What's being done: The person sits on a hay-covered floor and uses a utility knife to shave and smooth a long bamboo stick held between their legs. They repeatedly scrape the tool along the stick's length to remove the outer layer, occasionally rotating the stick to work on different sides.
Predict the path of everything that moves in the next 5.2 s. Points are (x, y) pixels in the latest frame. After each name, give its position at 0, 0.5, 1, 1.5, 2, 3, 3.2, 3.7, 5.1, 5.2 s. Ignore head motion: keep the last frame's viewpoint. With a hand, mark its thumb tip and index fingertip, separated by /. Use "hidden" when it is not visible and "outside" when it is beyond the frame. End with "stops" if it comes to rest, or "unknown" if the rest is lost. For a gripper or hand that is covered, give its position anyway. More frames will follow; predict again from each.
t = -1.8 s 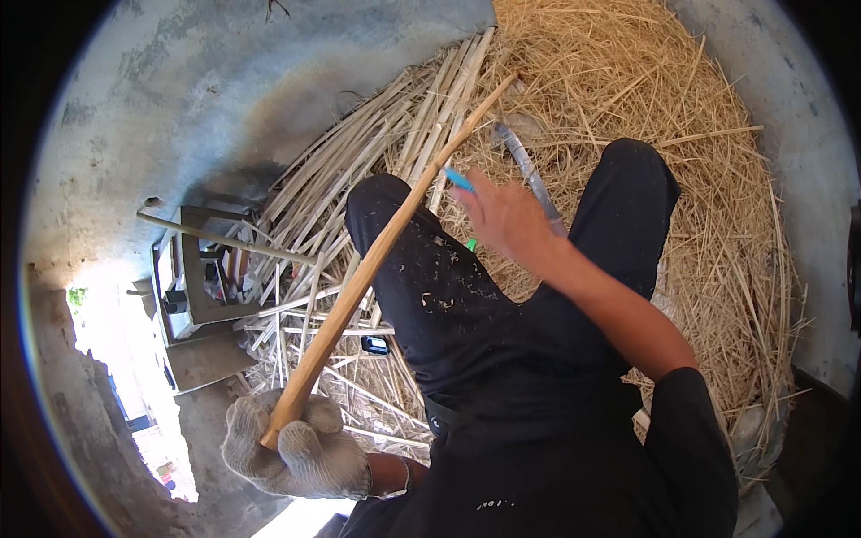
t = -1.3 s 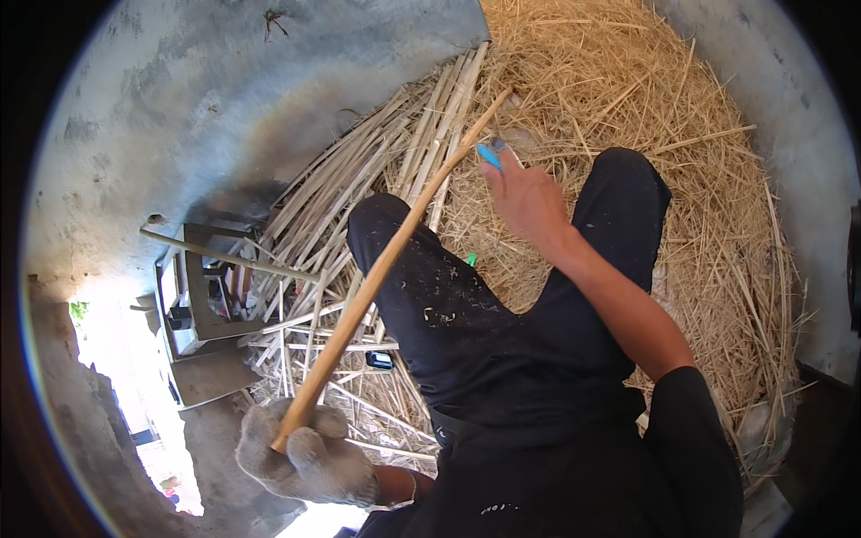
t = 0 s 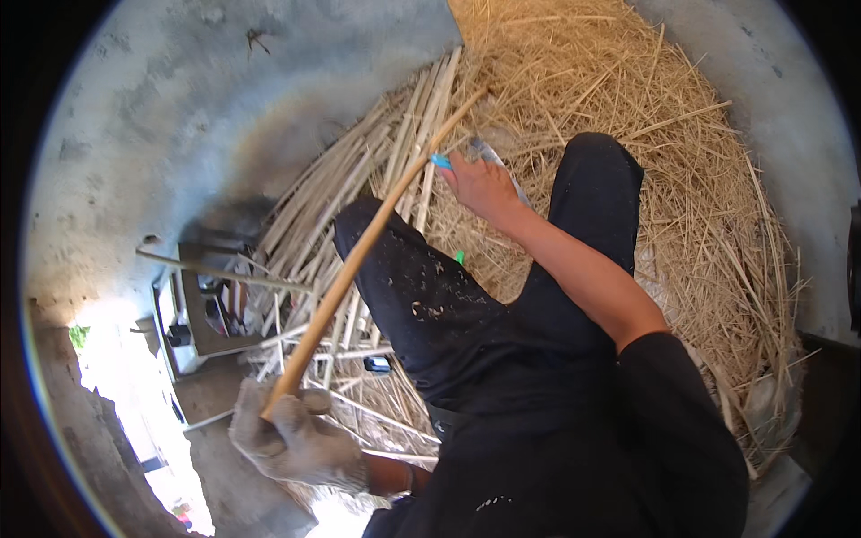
long tan bamboo stick: (366, 242) (371, 255) (373, 252) (358, 284) (440, 287) (377, 314) (376, 315) (378, 314) hidden hidden
blue utility knife: (443, 163) (450, 164) (504, 104) (470, 259) (478, 283) (428, 397) (432, 341) (397, 395) (395, 367) (388, 366)
left hand: (275, 392)/(252, 387) (294, 399)/(266, 393) (296, 405)/(273, 403) (350, 402)/(290, 401) (439, 448)/(422, 445) (372, 410)/(323, 408) (365, 409)/(319, 406) (356, 415)/(324, 396) unknown
right hand: (445, 174)/(465, 177) (449, 174)/(464, 177) (501, 110)/(518, 118) (452, 273)/(451, 259) (462, 291)/(454, 231) (429, 383)/(373, 334) (431, 359)/(398, 307) (403, 410)/(400, 380) (396, 383)/(401, 368) (397, 378)/(399, 363)

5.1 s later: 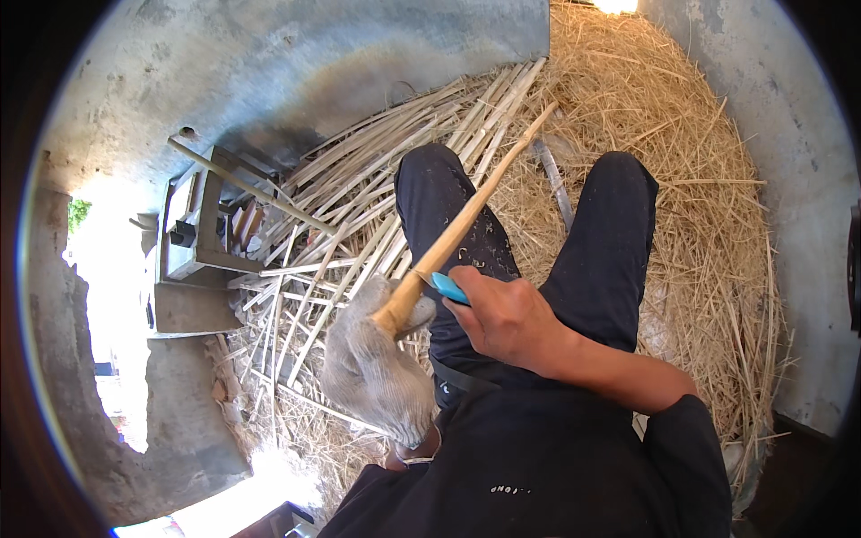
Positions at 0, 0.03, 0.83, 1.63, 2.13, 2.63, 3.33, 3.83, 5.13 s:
long tan bamboo stick: hidden hidden (454, 209) (451, 205) (452, 209) (458, 199) (456, 195) (460, 193) (467, 190)
blue utility knife: (451, 289) (443, 287) (444, 259) (470, 211) (503, 204) (467, 247) (492, 190) (542, 163) (517, 165)
right hand: (445, 307)/(457, 290) (446, 302)/(457, 286) (449, 286)/(463, 270) (469, 241)/(485, 234) (501, 218)/(513, 211) (466, 265)/(481, 252) (488, 204)/(502, 203) (538, 172)/(548, 179) (513, 174)/(523, 178)

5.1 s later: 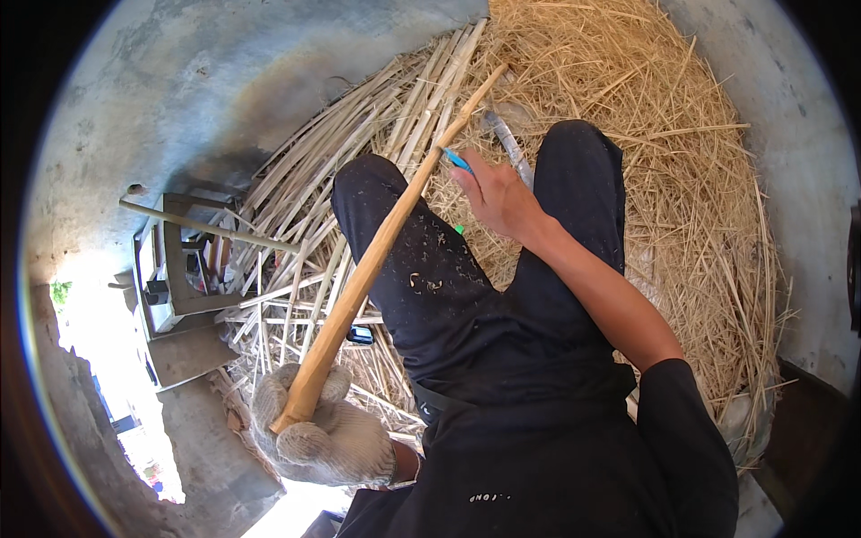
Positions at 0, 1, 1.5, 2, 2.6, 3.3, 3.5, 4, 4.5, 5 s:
long tan bamboo stick: (383, 239) (378, 237) (380, 242) (399, 256) (389, 261) (374, 266) (370, 270) (366, 262) (370, 267) (374, 242)
blue utility knife: (459, 161) (470, 139) (498, 122) (465, 195) (450, 212) (461, 187) (431, 241) (437, 194) (464, 150) (468, 146)
left hand: (275, 440)/(265, 368) (270, 440)/(269, 371) (270, 434)/(279, 363) (337, 440)/(308, 388) (328, 427)/(315, 386) (317, 432)/(308, 381) (303, 436)/(297, 376) (295, 437)/(280, 374) (298, 439)/(281, 377) (277, 432)/(269, 371)
right hand: (455, 174)/(470, 174) (467, 150)/(485, 150) (494, 130)/(509, 133) (462, 197)/(479, 201) (443, 239)/(461, 232) (452, 215)/(475, 213) (426, 260)/(446, 248) (436, 211)/(457, 205) (460, 162)/(479, 165) (460, 163)/(477, 166)

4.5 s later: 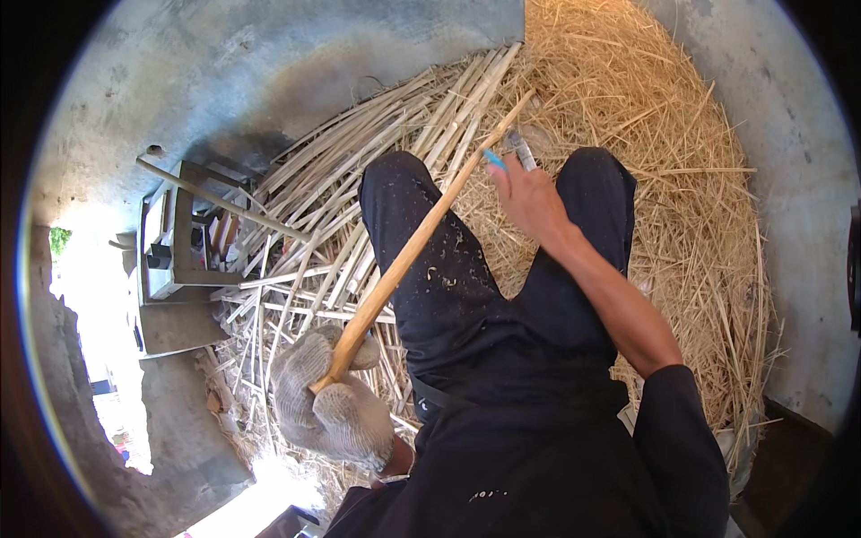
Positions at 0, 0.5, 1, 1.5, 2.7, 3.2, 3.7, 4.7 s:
long tan bamboo stick: (418, 239) (423, 220) (426, 225) (422, 221) (409, 219) (403, 212) (402, 220) (390, 234)
blue utility knife: (495, 160) (498, 158) (491, 165) (488, 172) (479, 161) (514, 135) (443, 223) (463, 214)
left hand: (321, 399)/(305, 338) (300, 388)/(292, 331) (298, 391)/(311, 329) (278, 386)/(288, 320) (274, 373)/(273, 321) (259, 351)/(264, 316) (268, 342)/(275, 312) (303, 362)/(289, 324)
right hand: (490, 170)/(506, 177) (490, 172)/(503, 178) (489, 174)/(502, 183) (483, 181)/(496, 188) (481, 164)/(497, 170) (507, 143)/(527, 143) (442, 228)/(462, 226) (456, 235)/(479, 230)

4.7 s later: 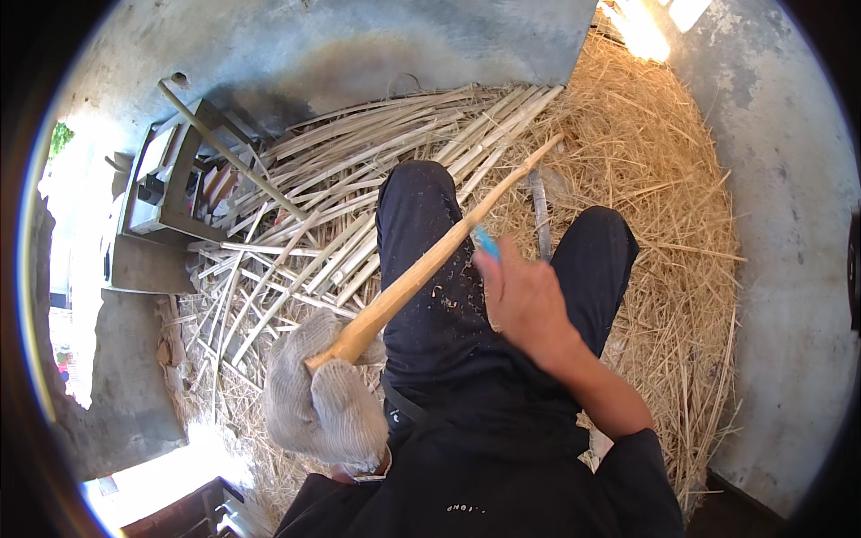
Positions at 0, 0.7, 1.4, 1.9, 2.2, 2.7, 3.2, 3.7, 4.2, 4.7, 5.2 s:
long tan bamboo stick: (440, 252) (446, 244) (445, 249) (449, 235) (451, 237) (442, 230) (455, 231) (451, 223) (458, 231) (451, 248) (560, 313)
blue utility knife: (487, 243) (504, 209) (494, 225) (490, 214) (511, 197) (486, 204) (506, 193) (519, 185) (558, 182) (535, 223) (586, 328)
left hand: (323, 362)/(302, 313) (315, 352)/(302, 302) (310, 352)/(306, 307) (291, 348)/(285, 300) (285, 358)/(287, 304) (269, 336)/(272, 293) (273, 342)/(272, 298) (273, 328)/(275, 290) (290, 348)/(292, 302) (316, 365)/(305, 317) (516, 485)/(551, 472)
right hand: (475, 261)/(498, 263) (495, 224)/(508, 228) (492, 231)/(506, 233) (477, 227)/(492, 228) (505, 206)/(520, 213) (481, 207)/(497, 212) (502, 200)/(511, 208) (513, 190)/(528, 201) (549, 182)/(559, 193) (517, 225)/(523, 240) (556, 334)/(557, 307)

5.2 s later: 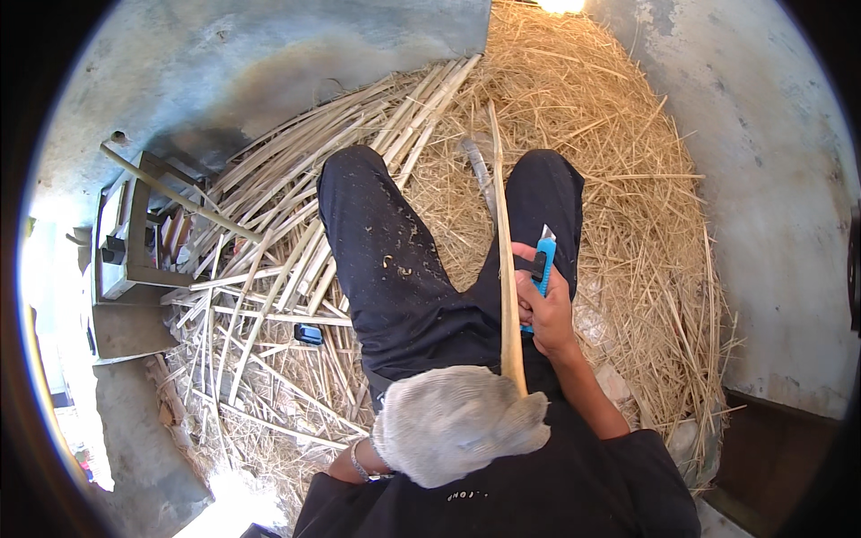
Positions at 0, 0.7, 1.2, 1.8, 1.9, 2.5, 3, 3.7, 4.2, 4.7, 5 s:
long tan bamboo stick: (506, 247) (508, 257) (507, 257) (482, 244) (475, 247) (454, 240) (447, 218) (457, 226) (452, 224) (448, 222) (446, 218)
blue utility knife: (543, 262) (538, 295) (525, 271) (487, 248) (481, 246) (493, 270) (503, 248) (471, 289) (459, 274) (454, 266) (452, 254)
left hand: (510, 432)/(539, 408) (497, 435)/(549, 416) (494, 434)/(543, 418) (467, 409)/(476, 394) (463, 404)/(470, 390) (438, 399)/(439, 386) (435, 401)/(420, 379) (443, 418)/(434, 395) (441, 410)/(424, 377) (427, 402)/(405, 376) (394, 386)/(380, 360)
right hand: (514, 274)/(509, 250) (516, 306)/(518, 256) (504, 273)/(519, 282) (480, 236)/(488, 244) (478, 235)/(486, 241) (479, 265)/(487, 273) (479, 251)/(493, 262) (457, 281)/(473, 288) (457, 272)/(463, 265) (459, 260)/(466, 252) (447, 257)/(452, 247)

